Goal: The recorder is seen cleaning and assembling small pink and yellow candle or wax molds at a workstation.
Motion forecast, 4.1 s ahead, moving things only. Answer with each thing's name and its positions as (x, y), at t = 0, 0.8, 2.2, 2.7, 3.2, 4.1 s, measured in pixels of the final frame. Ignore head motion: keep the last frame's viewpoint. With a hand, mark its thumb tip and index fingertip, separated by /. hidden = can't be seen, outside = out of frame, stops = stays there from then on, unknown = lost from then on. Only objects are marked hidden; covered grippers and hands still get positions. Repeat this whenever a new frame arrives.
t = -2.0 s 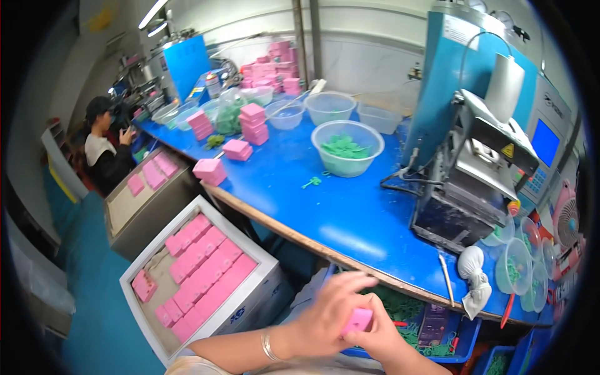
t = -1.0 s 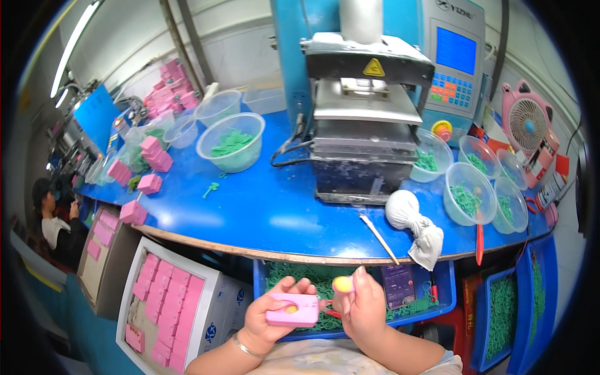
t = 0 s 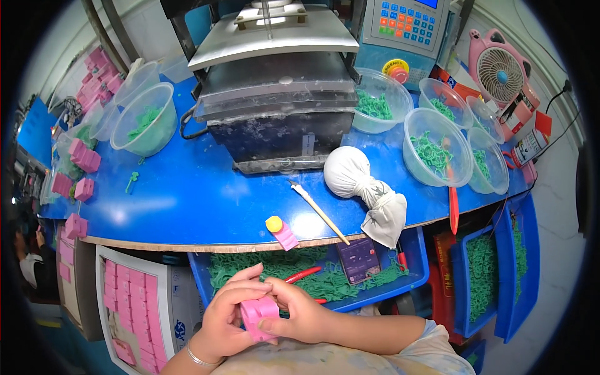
pink silicone mold with round hole: (260, 317) (252, 310) (249, 300) (256, 292) (262, 303) (262, 303)
left hand: (281, 335)/(264, 296) (218, 274)/(258, 278) (255, 305)/(249, 288) (281, 313)/(253, 293) (238, 282)/(257, 293) (231, 282)/(258, 288)
right hand: (252, 321)/(257, 303) (259, 313)/(251, 276) (255, 314)/(257, 300) (260, 321)/(260, 310) (272, 318)/(264, 304) (280, 313)/(267, 303)

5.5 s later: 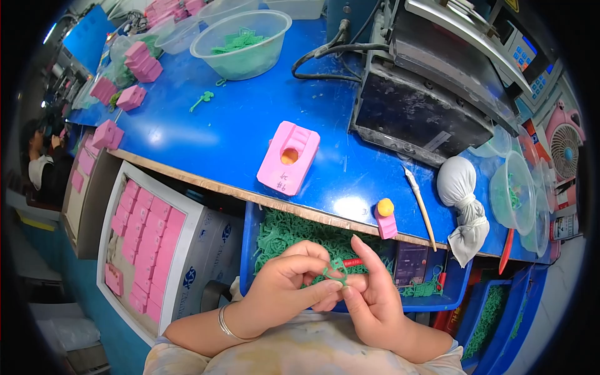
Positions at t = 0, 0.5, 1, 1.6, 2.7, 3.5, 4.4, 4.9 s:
green wax casting: (336, 277) (331, 270) (341, 285) (332, 288) (340, 294) stops
wooden-handled craft knife: (420, 205) (420, 205) (420, 205) (420, 205) (419, 316) (391, 338) (390, 333) (396, 320)
left hand: (332, 288)/(334, 269) (334, 283)/(330, 269) (326, 289)/(336, 275) (339, 296)/(352, 274) stops
right hand: (346, 290)/(353, 240) (340, 290)/(346, 241) (345, 279)/(344, 262) (355, 286)/(362, 278) (384, 318)/(385, 301) (365, 326)/(366, 316) (363, 318)/(361, 309) (364, 309)/(366, 298)

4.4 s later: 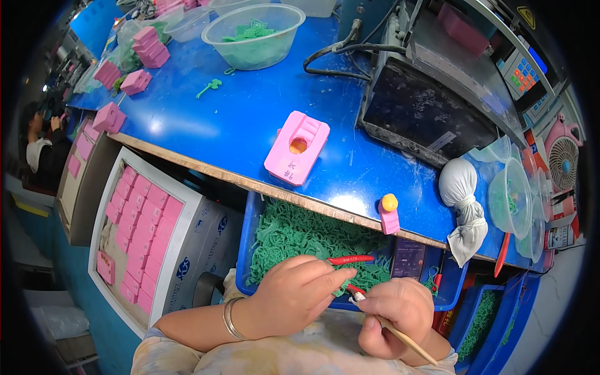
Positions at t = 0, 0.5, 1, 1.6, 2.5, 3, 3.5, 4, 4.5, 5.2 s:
wooden-handled craft knife: (394, 328) (401, 315) (397, 323) (403, 324) (408, 314) (407, 322) (404, 321) (407, 303) (383, 297) (412, 307)
left hand: (325, 293)/(354, 269) (326, 294)/(354, 271) (331, 295)/(350, 274) (329, 294)/(356, 275) (329, 295)/(355, 278) (330, 290)/(358, 272) (328, 290)/(354, 274) (347, 293)/(361, 267) (340, 294)/(352, 272) (343, 297)/(355, 278)
right hand: (364, 313)/(363, 304) (366, 305)/(369, 293) (367, 316)/(362, 309) (370, 313)/(369, 304) (374, 309)/(371, 300) (374, 322)/(374, 310) (375, 316)/(373, 304) (381, 300)/(380, 286) (349, 300)/(358, 278) (386, 295)/(383, 279)

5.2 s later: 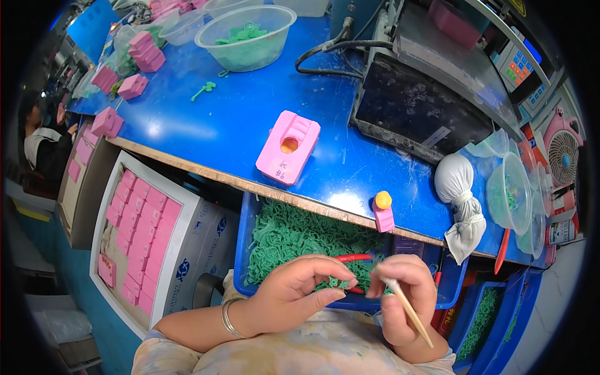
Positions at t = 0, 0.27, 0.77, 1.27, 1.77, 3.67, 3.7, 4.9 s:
green wax casting: (337, 283) (340, 286) (342, 288) (341, 287) (338, 286) (342, 295) (342, 295) (343, 290)
wooden-handled craft knife: (406, 306) (415, 317) (404, 320) (402, 320) (407, 310) (420, 279) (420, 277) (452, 265)
left hand: (338, 296)/(349, 276) (338, 298)/(351, 279) (338, 301)/(350, 279) (337, 300)/(349, 281) (338, 301)/(349, 279) (343, 306)/(354, 288) stops
right hand: (380, 294)/(378, 278) (374, 307)/(370, 295) (361, 312)/(369, 296) (359, 310)/(367, 296) (375, 307)/(373, 294) (377, 288)/(377, 287) (377, 287)/(377, 286) (426, 251)/(428, 240)

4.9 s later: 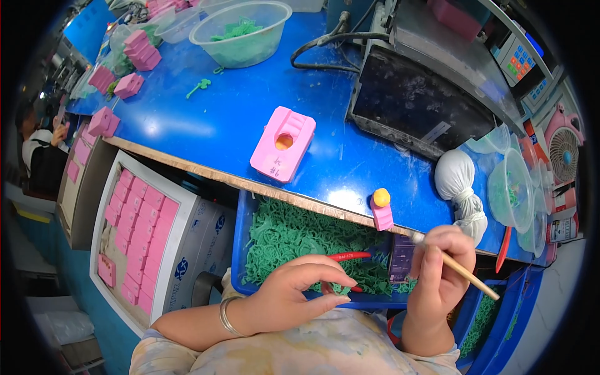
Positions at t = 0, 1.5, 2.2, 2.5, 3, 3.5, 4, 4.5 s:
pink silicone mold with round hole: (283, 143) (275, 148) (270, 253) (288, 274) (304, 275) (310, 296) (301, 286) (304, 300)
pink mold insert with yellow cap: (382, 209) (382, 209) (382, 209) (382, 209) (382, 209) (382, 209) (322, 264) hidden
wooden-handled craft knife: (454, 265) (406, 194) stops
white cloth powder pouch: (460, 195) (460, 195) (460, 195) (460, 195) (323, 287) (471, 195) stops
left hand: (343, 303)/(353, 283) (284, 170)/(263, 124) (246, 237)/(275, 210) (284, 256)/(304, 236) (296, 240)/(321, 246) (315, 305)/(321, 280) (298, 280)/(309, 253) (283, 291)/(310, 269)
right hand: (427, 250)/(429, 239) (537, 227)/(539, 229) (290, 320)/(295, 300) (445, 212)/(467, 177) (337, 305)/(322, 295) (440, 210)/(458, 183) (334, 273)/(332, 243) (323, 297)/(318, 281)

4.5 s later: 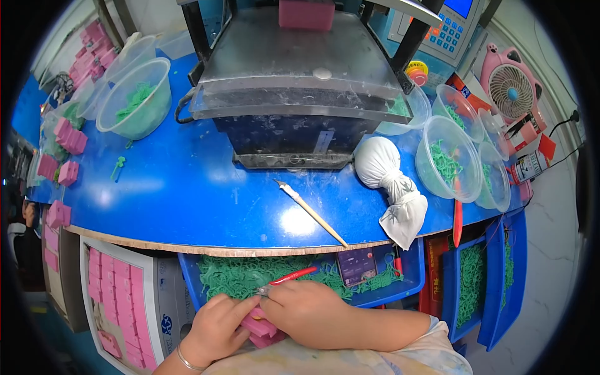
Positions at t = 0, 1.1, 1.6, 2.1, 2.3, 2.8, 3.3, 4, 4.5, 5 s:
pink silicone mold with round hole: (262, 328) (248, 331) (258, 329) (272, 320) (272, 321) (250, 295) (272, 308) (191, 218) (194, 271) (170, 220)
pink silicone mold block: (306, 15) (306, 15) (306, 15) (306, 15) (306, 15) (306, 15) (306, 15) (306, 127) (305, 228) (147, 179)
clear plastic plate: (303, 67) (303, 67) (303, 67) (303, 67) (303, 67) (303, 67) (303, 67) (310, 76) (277, 255) (229, 299)
left hand: (245, 323)/(255, 300) (254, 339)/(254, 312) (257, 319)/(242, 302) (273, 318)/(271, 296) (269, 313)/(268, 290) (244, 287)/(248, 262) (279, 324)/(276, 285) (209, 253)/(181, 187) (248, 311)/(156, 215) (207, 253)/(151, 206)
right hand: (277, 321)/(267, 309) (249, 317)/(253, 308) (254, 330)/(257, 310) (276, 322)/(282, 300) (276, 320)/(277, 293) (275, 322)/(269, 298) (283, 312)/(291, 291) (404, 93)/(349, 111) (339, 317)/(301, 261) (279, 348)/(248, 300)

